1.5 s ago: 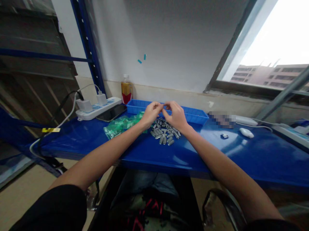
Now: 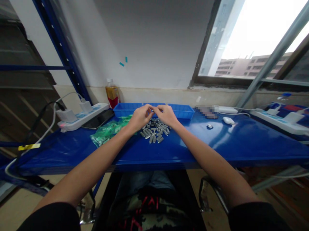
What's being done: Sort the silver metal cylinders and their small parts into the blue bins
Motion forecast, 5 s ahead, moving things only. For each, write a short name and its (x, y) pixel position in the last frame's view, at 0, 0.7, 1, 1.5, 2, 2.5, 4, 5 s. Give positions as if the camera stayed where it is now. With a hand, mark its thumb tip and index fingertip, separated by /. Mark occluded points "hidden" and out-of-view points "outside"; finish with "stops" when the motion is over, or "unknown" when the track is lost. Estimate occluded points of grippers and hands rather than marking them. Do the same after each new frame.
small silver metal part: hidden hidden hidden hidden (157, 116) (153, 107) hidden hidden
left hand: (154, 114)/(154, 111) (154, 114)/(154, 118) (152, 120)/(152, 122) (154, 124)/(154, 126) (155, 117)/(156, 118) (152, 109)/(153, 109) (150, 124)/(151, 125) (152, 124)/(152, 124)
right hand: (153, 107)/(155, 115) (157, 108)/(159, 109) (176, 106)/(178, 107) (170, 107)/(172, 107) (166, 106)/(167, 108) (154, 111)/(155, 110) (177, 104)/(178, 105) (165, 109)/(166, 110)

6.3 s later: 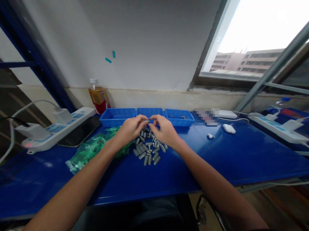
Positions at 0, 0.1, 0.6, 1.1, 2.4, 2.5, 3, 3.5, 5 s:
small silver metal part: (148, 121) (148, 122) (155, 116) hidden hidden hidden hidden hidden hidden
left hand: (148, 123)/(148, 121) (148, 122)/(149, 123) (149, 127)/(151, 129) (148, 136)/(149, 137) (150, 132)/(148, 132) (151, 132)/(149, 131) (152, 130)/(149, 127) (151, 134)/(149, 130) (148, 128)/(149, 124)
right hand: (151, 125)/(149, 122) (151, 126)/(149, 123) (157, 115)/(158, 120) (179, 109)/(180, 114) (153, 131)/(149, 128) (152, 130)/(151, 130) (151, 127)/(151, 126) (149, 131)/(152, 132) (153, 128)/(155, 128)

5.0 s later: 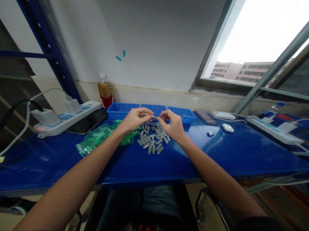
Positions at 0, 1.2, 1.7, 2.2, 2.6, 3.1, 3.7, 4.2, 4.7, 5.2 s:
small silver metal part: hidden hidden hidden (155, 119) (156, 117) (154, 116) (157, 118) (156, 117) (173, 111) hidden
left hand: (154, 118)/(153, 116) (156, 117)/(156, 119) (153, 128)/(153, 128) (155, 119)/(152, 120) (155, 117)/(154, 119) (154, 116)/(153, 120) (155, 121)/(156, 118) (155, 118)/(155, 122) (151, 127)/(152, 126) (150, 128)/(151, 128)
right hand: (158, 119)/(160, 118) (157, 120)/(156, 118) (181, 111)/(183, 111) (157, 122)/(157, 118) (157, 121)/(157, 120) (156, 121)/(156, 114) (157, 118)/(158, 123) (158, 121)/(157, 119) (173, 112)/(174, 113) (178, 112)/(178, 114)

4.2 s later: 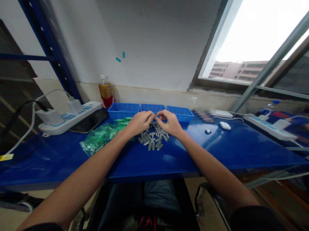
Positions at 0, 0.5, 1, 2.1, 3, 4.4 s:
small silver metal part: (155, 116) (171, 110) hidden hidden hidden hidden
left hand: (154, 117)/(154, 120) (151, 125)/(151, 125) (150, 126)/(151, 126) (151, 126)/(150, 128) (157, 116)/(153, 119) (157, 117)/(157, 115)
right hand: (157, 119)/(156, 117) (172, 111)/(172, 112) (176, 111)/(176, 112) (176, 111)/(176, 113) (155, 118)/(155, 118) (159, 114)/(159, 117)

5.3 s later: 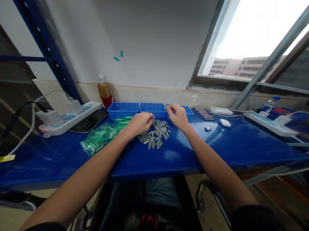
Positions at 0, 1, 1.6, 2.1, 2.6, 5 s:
left hand: (153, 120)/(153, 121) (151, 125)/(150, 126) (148, 123)/(152, 121) (153, 115)/(153, 113) (156, 117)/(155, 115) (145, 207)/(150, 200)
right hand: (167, 108)/(166, 112) (176, 108)/(176, 111) (158, 116)/(158, 118) (155, 119)/(155, 117) (157, 115)/(156, 119) (156, 126)/(156, 128)

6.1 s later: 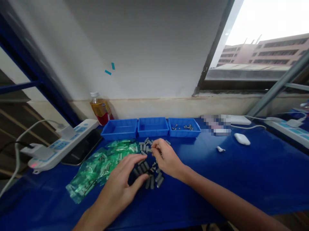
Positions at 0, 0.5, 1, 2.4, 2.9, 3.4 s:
small green plastic bag: hidden hidden hidden (132, 137) (149, 136) (153, 140)
left hand: (145, 181)/(149, 168) (147, 153)/(150, 154) (146, 156)/(149, 153) (128, 141)/(130, 137) (146, 133)/(150, 137) (153, 148)/(153, 144)
right hand: (153, 150)/(153, 152) (151, 155)/(150, 152) (152, 155)/(151, 154) (148, 141)/(148, 145) (159, 138)/(153, 136) (157, 138)/(153, 141)

